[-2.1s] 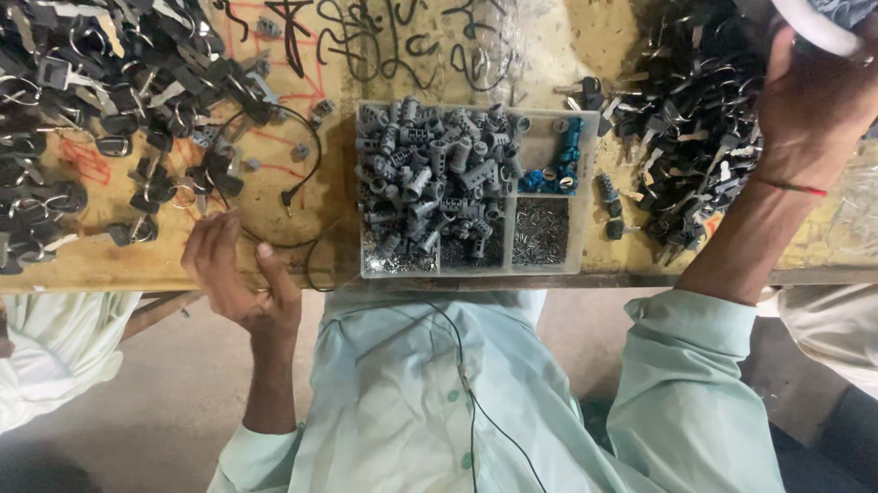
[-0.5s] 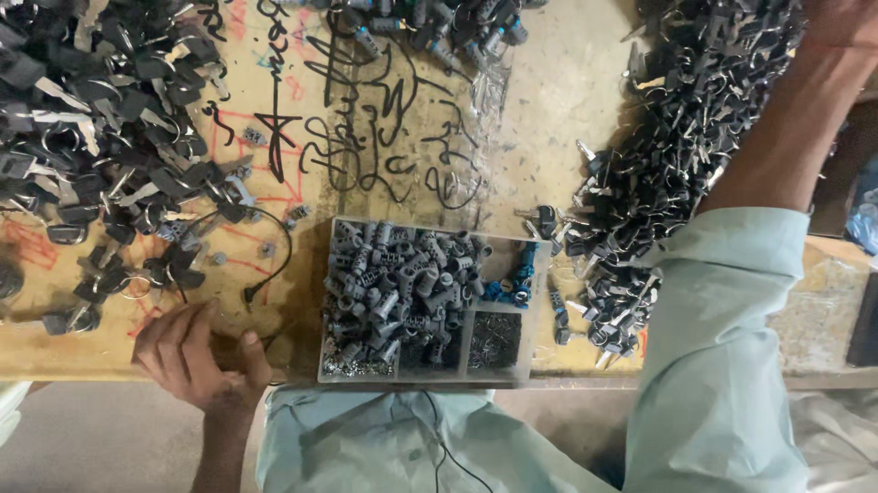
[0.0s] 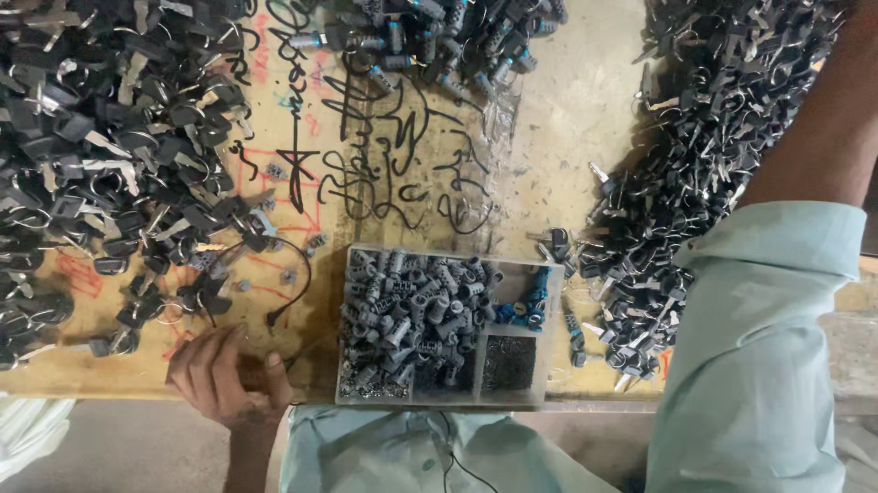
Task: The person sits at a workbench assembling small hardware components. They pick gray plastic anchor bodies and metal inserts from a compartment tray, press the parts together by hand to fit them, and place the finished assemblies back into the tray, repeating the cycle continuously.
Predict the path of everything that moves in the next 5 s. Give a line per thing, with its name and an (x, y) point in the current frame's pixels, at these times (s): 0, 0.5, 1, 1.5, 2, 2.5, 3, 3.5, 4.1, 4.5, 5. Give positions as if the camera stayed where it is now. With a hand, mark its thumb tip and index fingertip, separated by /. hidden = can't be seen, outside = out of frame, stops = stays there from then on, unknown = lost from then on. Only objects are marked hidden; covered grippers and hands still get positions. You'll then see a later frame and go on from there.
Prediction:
left hand: (271, 345)/(239, 326) (279, 337)/(228, 316) (375, 408)/(375, 396) (390, 422)/(394, 404) (376, 365)/(369, 356) (379, 370)/(370, 365) (344, 390)/(346, 385) (394, 418)/(384, 415) (388, 426)/(383, 414) (390, 423)/(387, 413) (393, 425)/(392, 417)
right hand: (842, 61)/(831, 61) (597, 99)/(596, 94) (538, 355)/(533, 348) (614, 258)/(648, 240) (507, 336)/(505, 324) (484, 337)/(484, 321) (482, 381)/(485, 369) (481, 387)/(485, 379) (473, 402)/(483, 393) (493, 387)/(504, 376) (470, 394)/(478, 385)

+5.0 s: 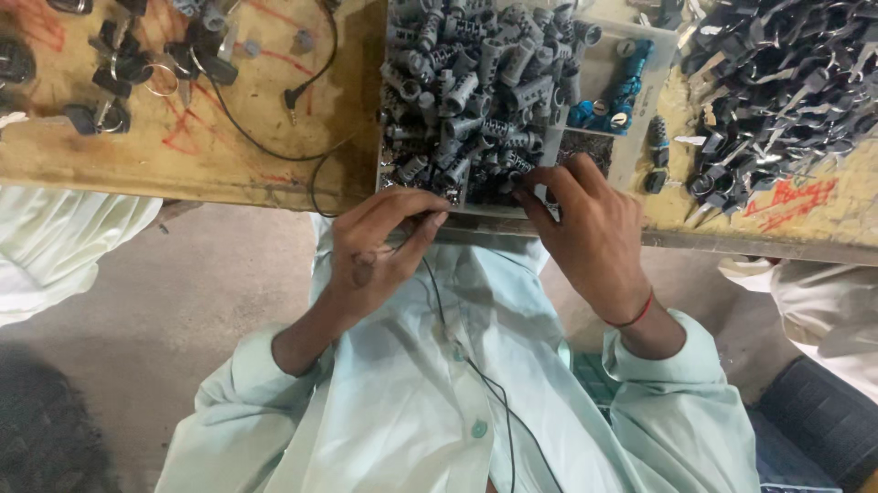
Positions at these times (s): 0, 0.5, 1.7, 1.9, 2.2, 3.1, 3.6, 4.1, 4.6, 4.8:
tiny metal insert: (447, 210) (421, 200) (480, 224) (487, 224) (514, 221) (521, 249) (513, 237) (507, 236) (519, 234) (523, 234)
left hand: (438, 215)/(439, 202) (410, 204)/(412, 192) (466, 227)/(476, 214) (475, 227)/(482, 215) (502, 227)/(506, 209) (505, 251)/(515, 238) (500, 240)/(510, 221) (501, 242)/(505, 229) (515, 238)/(518, 229) (517, 239)/(521, 230)
right hand: (525, 194)/(535, 182) (515, 193)/(519, 180) (533, 209)/(543, 204) (530, 202)/(540, 191) (532, 218)/(524, 219) (527, 236)/(518, 241) (522, 236)/(529, 229) (533, 218)/(544, 202) (568, 199)/(580, 189) (577, 196)/(588, 186)

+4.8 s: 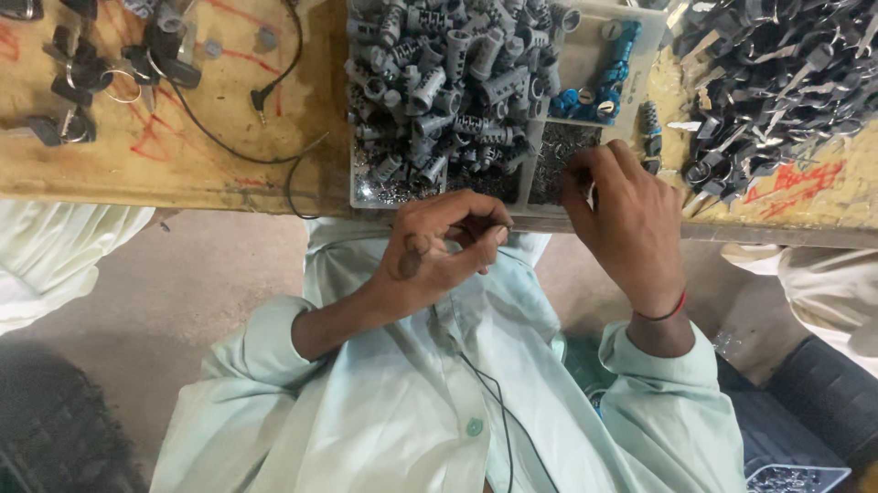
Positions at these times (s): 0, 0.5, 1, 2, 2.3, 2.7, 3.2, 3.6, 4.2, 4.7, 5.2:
tiny metal insert: (508, 229) (516, 216) (513, 234) (511, 235) (509, 228) (478, 242) (507, 267) (487, 224) (434, 247) (453, 265) (458, 256)
left hand: (502, 234)/(506, 224) (509, 224)/(514, 211) (500, 237)/(510, 225) (493, 236)/(499, 225) (490, 233)/(496, 221) (479, 248)/(483, 234) (499, 269)/(503, 261) (480, 226)/(486, 220) (428, 250)/(431, 245) (446, 265)/(450, 258) (450, 257)/(453, 252)
right hand: (567, 186)/(578, 175) (539, 216)/(548, 211) (523, 243)/(529, 233) (517, 232)/(531, 225) (520, 233)/(528, 227) (497, 245)/(492, 235) (534, 164)/(548, 145) (573, 205)/(576, 196) (437, 211)/(433, 189) (421, 208)/(416, 182) (421, 214)/(416, 186)

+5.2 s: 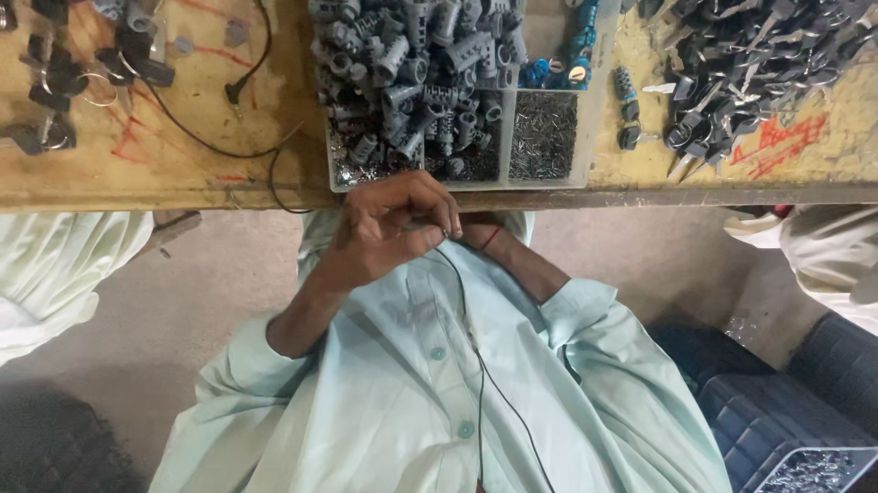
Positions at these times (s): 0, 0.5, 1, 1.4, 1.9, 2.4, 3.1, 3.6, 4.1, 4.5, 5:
gray lock cylinder with a blue end: hidden hidden hidden (518, 214) (506, 214) (499, 215) (494, 213) (493, 217) (490, 220) (494, 207) (499, 191)
round silver metal cap: hidden hidden hidden hidden hidden hidden hidden hidden hidden (557, 45) (512, 184)
tiny metal insert: (444, 233) (454, 234) (471, 233) (487, 229) (493, 218) (487, 220) (488, 210) hidden hidden hidden hidden
left hand: (436, 234)/(439, 229) (444, 238)/(447, 230) (460, 238)/(466, 229) (479, 235)/(485, 229) (488, 222)/(483, 216) (487, 223)/(475, 223) (485, 214)/(474, 211) (485, 217)/(471, 214) (485, 234)/(485, 219) (497, 238)/(500, 222) (485, 212)/(494, 200)
right hand: (411, 206)/(403, 179) (429, 203)/(422, 170) (554, 202)/(545, 196) (507, 235)/(519, 197) (506, 215)/(507, 188) (514, 214)/(502, 194) (509, 218)/(504, 200) (510, 212)/(511, 201) (553, 80)/(558, 69) (558, 57)/(568, 50) (537, 199)/(537, 172)

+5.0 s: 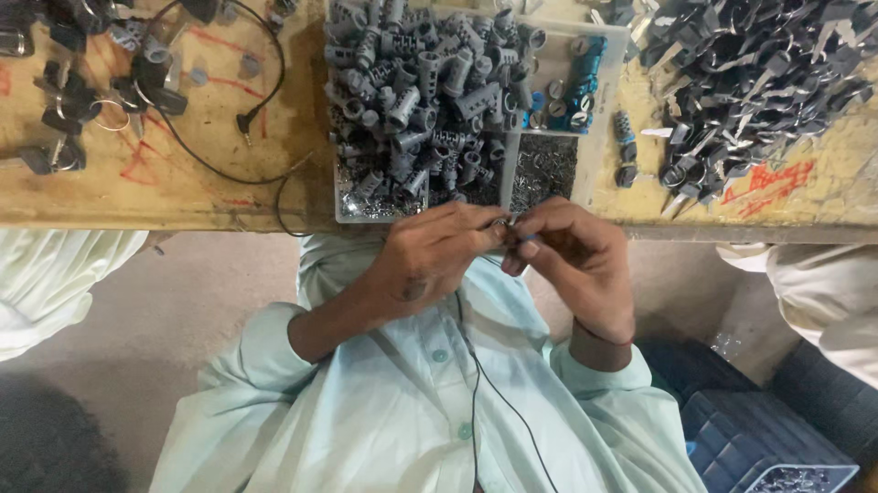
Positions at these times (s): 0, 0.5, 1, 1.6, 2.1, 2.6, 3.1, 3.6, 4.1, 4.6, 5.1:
black keys on a ring with a blue lock cylinder: (627, 151) (627, 151) (627, 151) (636, 199) (529, 248) (511, 264) hidden hidden hidden hidden hidden
gray lock cylinder with a blue end: (499, 229) (514, 239) (497, 267) (520, 253) (517, 266) (523, 300) hidden hidden hidden hidden hidden
left hand: (485, 247)/(494, 238) (487, 264)/(486, 256) (499, 276)/(512, 243) (507, 262)/(520, 233) (507, 283)/(514, 260) (501, 291)/(497, 270) (364, 229)/(378, 211) (362, 217)/(371, 205) (382, 207)/(397, 183) (396, 193)/(407, 153) (410, 182)/(416, 157)
right hand: (535, 236)/(537, 210) (526, 237)/(530, 227) (496, 258)/(500, 224) (617, 215)/(645, 209) (543, 261)/(549, 245) (508, 318)/(506, 252) (501, 212)/(504, 202) (507, 204)/(508, 191) (516, 191)/(518, 178) (520, 158)/(524, 136) (521, 155)/(526, 144)

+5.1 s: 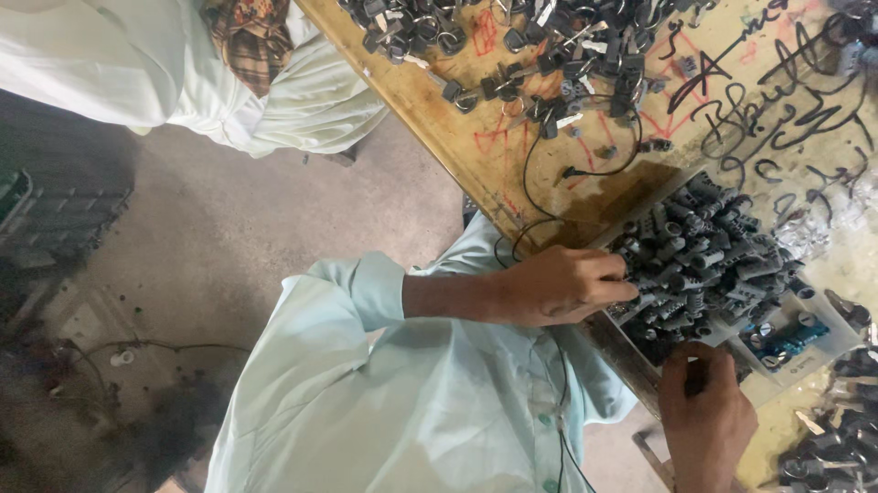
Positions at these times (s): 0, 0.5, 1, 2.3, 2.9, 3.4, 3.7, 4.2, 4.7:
tiny metal insert: hidden (693, 359) (694, 364) (711, 368) (713, 382) (645, 388) (605, 411) (627, 397) (633, 400)
gray lock cylinder: hidden hidden hidden hidden hidden hidden hidden (662, 368) (641, 406)
left hand: (606, 304)/(631, 296) (676, 362)/(686, 358) (675, 373)/(690, 356) (699, 371)/(702, 369) (693, 380)/(699, 379) (642, 397)/(652, 392) (610, 409)/(615, 407) (620, 395)/(623, 395) (630, 400)/(622, 392)
right hand: (680, 358)/(688, 354) (699, 368)/(682, 360) (700, 375)/(701, 371) (700, 389)/(695, 391) (713, 391)/(693, 389) (649, 405)/(656, 404) (604, 424)/(622, 417) (656, 375)/(672, 366) (634, 406)/(656, 393)

